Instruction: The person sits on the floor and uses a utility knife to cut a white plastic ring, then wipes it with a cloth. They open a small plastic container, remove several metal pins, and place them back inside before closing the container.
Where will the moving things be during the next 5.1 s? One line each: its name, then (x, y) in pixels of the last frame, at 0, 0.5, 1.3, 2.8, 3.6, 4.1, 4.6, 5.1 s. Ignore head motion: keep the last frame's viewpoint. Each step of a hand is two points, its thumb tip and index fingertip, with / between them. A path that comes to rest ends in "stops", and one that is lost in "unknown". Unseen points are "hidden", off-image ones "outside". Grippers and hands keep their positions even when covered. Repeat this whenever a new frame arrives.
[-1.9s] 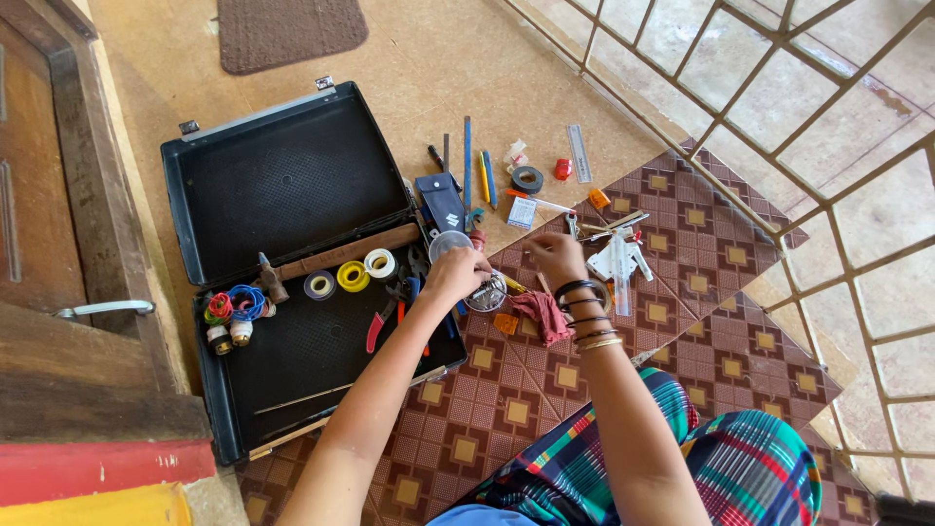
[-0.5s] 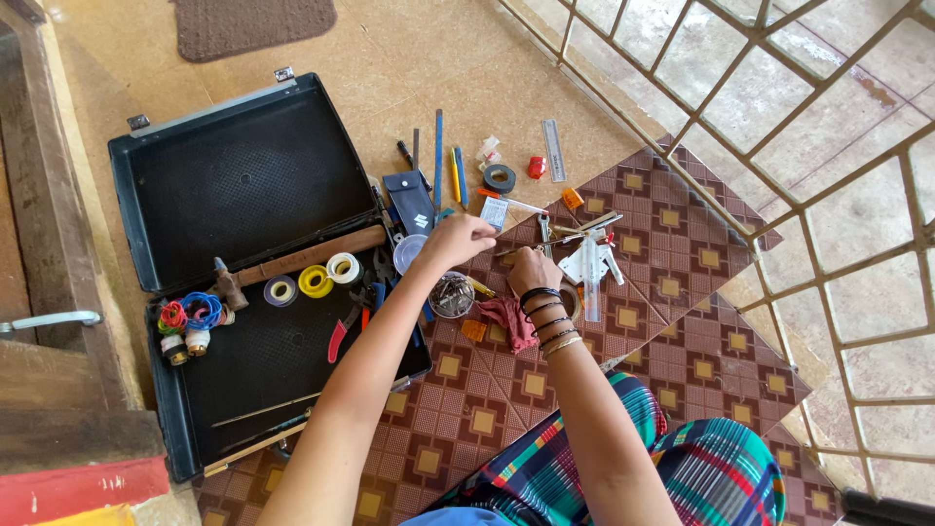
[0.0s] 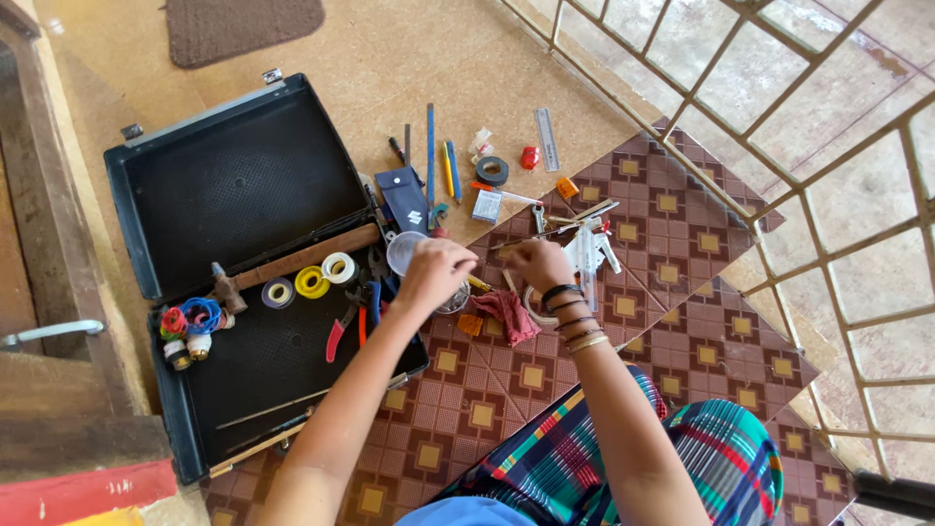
clear round plastic lid: (406, 253) (406, 253) (406, 253) (429, 257) (434, 269) (449, 283) (457, 285) (459, 261)
small round container of metal pins: (453, 298) (453, 298) (453, 298) (453, 298) (453, 298) (453, 298) (455, 291) (456, 267)
left hand: (474, 263)/(476, 262) (567, 243)/(559, 240) (575, 238)/(568, 237) (420, 264)/(422, 256) (440, 290)/(432, 252) (448, 320)/(445, 252) (446, 319)/(451, 260) (461, 299)/(456, 232)
right hand: (514, 253)/(511, 249) (582, 243)/(589, 240) (581, 244)/(586, 240) (453, 293)/(458, 287) (460, 294)/(462, 286) (460, 297)/(469, 288) (484, 285)/(485, 277) (456, 270)/(462, 267)

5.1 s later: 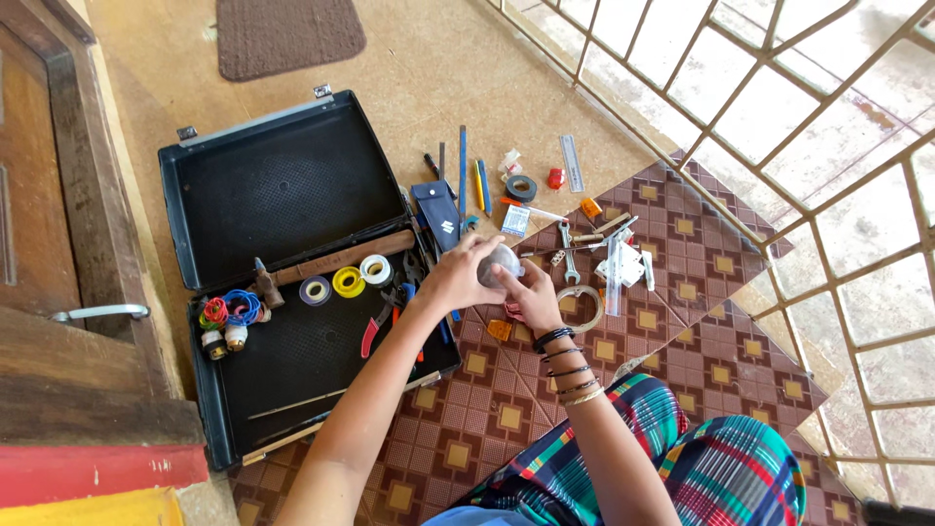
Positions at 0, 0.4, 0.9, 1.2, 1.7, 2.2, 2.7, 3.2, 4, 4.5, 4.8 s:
clear round plastic lid: (498, 264) (505, 260) (494, 251) (491, 256) (499, 256) (489, 258) (488, 255) (462, 254) (482, 258) (474, 252) (487, 257)
small round container of metal pins: (498, 269) (505, 265) (494, 257) (491, 263) (498, 263) (488, 263) (486, 258) (460, 259) (480, 262) (472, 256) (485, 260)
red cloth rag: (516, 311) (516, 311) (516, 311) (516, 311) (516, 311) (516, 311) (516, 311) (513, 314) (488, 255) (489, 257) (477, 249)
left hand: (502, 299)/(499, 237) (514, 298)/(507, 225) (488, 249)/(492, 263) (482, 252)/(485, 268) (487, 248)/(505, 280) (479, 244)/(497, 266) (472, 246)/(498, 243) (422, 239)/(466, 231) (456, 230)/(499, 237) (449, 222)/(493, 235) (480, 238)/(500, 227)
right hand: (498, 271)/(502, 270) (507, 265)/(516, 266) (519, 247)/(511, 273) (514, 251)/(511, 273) (532, 244)/(519, 274) (504, 286)/(505, 241) (491, 281)/(506, 257) (516, 318)/(511, 300) (508, 269)/(483, 237) (512, 271)/(485, 252) (490, 266)/(481, 240)

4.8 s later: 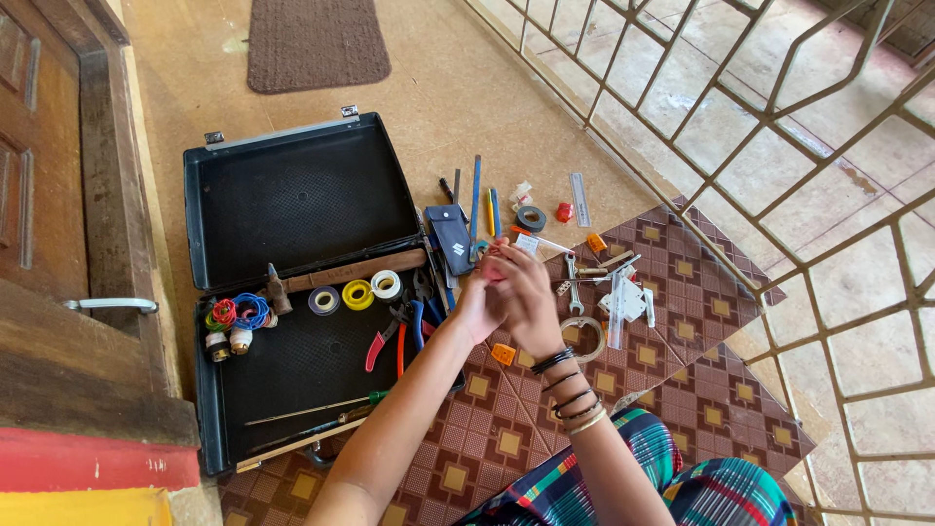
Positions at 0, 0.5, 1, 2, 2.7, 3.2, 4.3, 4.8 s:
clear round plastic lid: (499, 276) (522, 286) (509, 286) (494, 267) (513, 277) (513, 308) (351, 331) (346, 323)
small round container of metal pins: (499, 278) (522, 286) (509, 288) (494, 264) (513, 280) (514, 309) (352, 333) (347, 325)
red cloth rag: (497, 266) (536, 257) (524, 253) (517, 269) (529, 324) (529, 339) (382, 368) (371, 366)
left hand: (495, 256)/(513, 249) (478, 237)/(500, 249) (485, 244)/(529, 243) (474, 232)/(508, 246) (524, 284)/(530, 258) (513, 327)/(533, 282) (325, 324)/(332, 315) (324, 321)/(317, 315)
right hand: (507, 284)/(501, 258) (541, 275)/(541, 255) (519, 265)/(524, 253) (510, 308)/(492, 293) (527, 286)/(522, 280) (537, 282)/(514, 290) (363, 345)/(361, 329) (354, 341)/(362, 314)

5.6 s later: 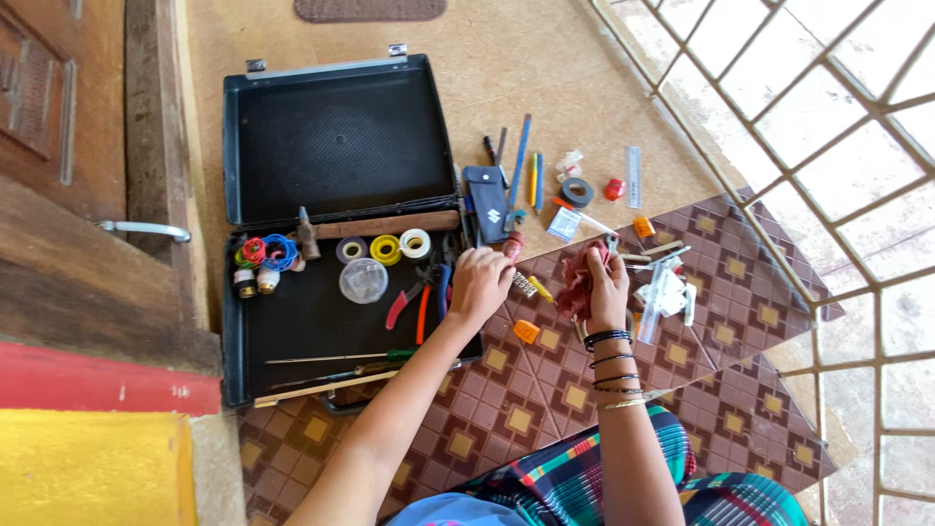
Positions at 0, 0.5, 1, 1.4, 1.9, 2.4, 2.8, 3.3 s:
red cloth rag: (579, 283) (593, 280) (596, 284) (599, 288) (558, 277) (557, 278) (558, 279) (627, 241)
dark pouch with white logo: (488, 203) (503, 191) (544, 176) (562, 203) stops
short silver metal tool: hidden hidden (508, 168) (508, 168) (508, 168) (508, 168) (534, 176) (639, 270)
long grey metal blade: (500, 146) (500, 146) (500, 146) (512, 157) (524, 175) stops
left hand: (512, 268)/(509, 264) (506, 216)/(487, 180) (527, 189)/(515, 155) (534, 196)/(527, 201) (492, 212)/(481, 204) (508, 195)/(484, 194) (498, 191)/(488, 202) (581, 285)/(579, 271)
right hand: (594, 251)/(592, 251) (582, 264)/(597, 259) (592, 263)/(603, 259) (614, 262)/(610, 264) (554, 266)/(564, 267) (556, 271)/(567, 271) (560, 268)/(566, 269) (617, 228)/(605, 239)

